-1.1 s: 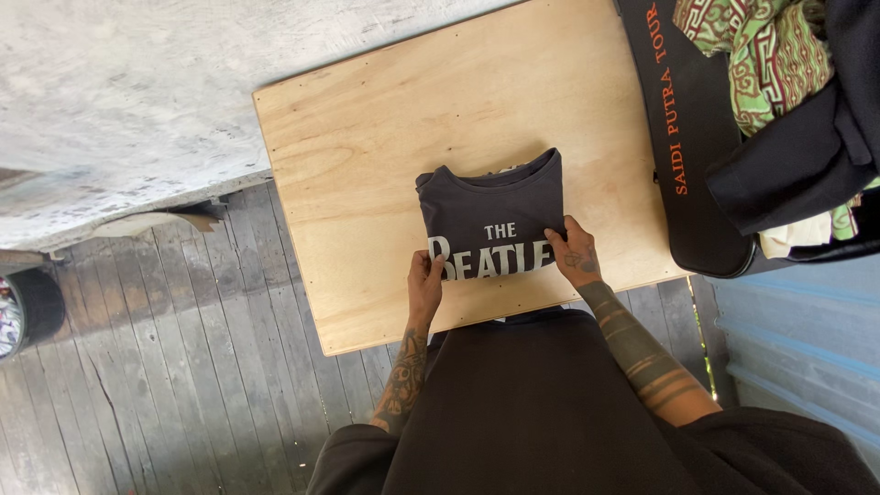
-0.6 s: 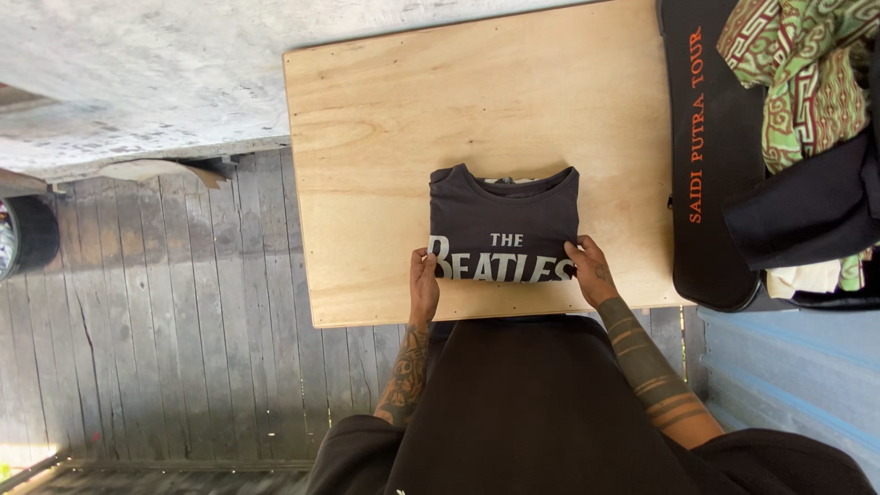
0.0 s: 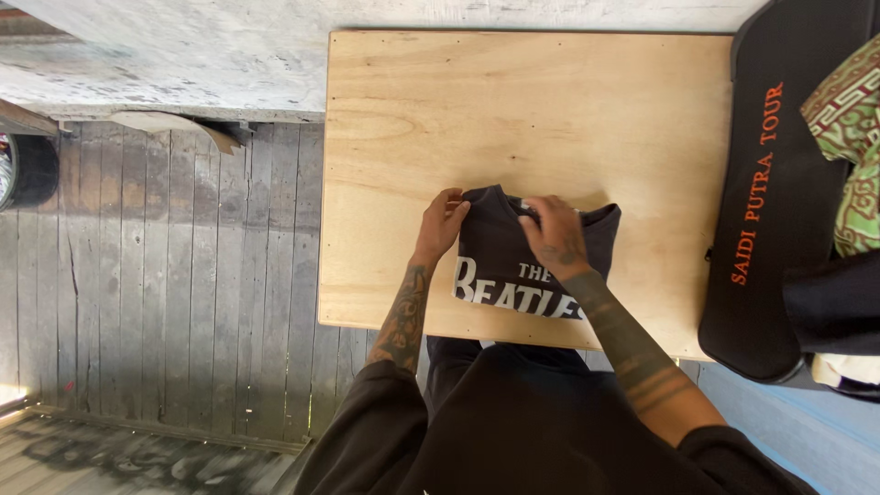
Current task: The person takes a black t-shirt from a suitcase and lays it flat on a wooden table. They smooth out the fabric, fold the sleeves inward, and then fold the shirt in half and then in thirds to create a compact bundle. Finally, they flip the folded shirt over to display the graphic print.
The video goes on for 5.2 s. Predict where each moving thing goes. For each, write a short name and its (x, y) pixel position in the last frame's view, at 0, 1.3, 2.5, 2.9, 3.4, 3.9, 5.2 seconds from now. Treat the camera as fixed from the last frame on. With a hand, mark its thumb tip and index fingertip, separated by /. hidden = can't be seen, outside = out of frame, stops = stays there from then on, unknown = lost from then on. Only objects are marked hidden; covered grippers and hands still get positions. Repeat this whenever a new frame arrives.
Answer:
folded black Beatles t-shirt: (533, 260) (543, 255) (542, 258) (468, 189) (420, 100) (407, 95) (411, 108)
left hand: (466, 203)/(459, 190) (485, 186)/(480, 187) (492, 250)/(483, 240) (413, 182)/(408, 171) (366, 93)/(366, 99) (378, 112)/(357, 86) (405, 108)/(384, 74)
right hand: (524, 219)/(527, 204) (612, 219)/(625, 217) (580, 255)/(589, 244) (508, 176)/(519, 167) (459, 83)/(476, 81) (437, 99)/(471, 68) (414, 109)/(433, 70)

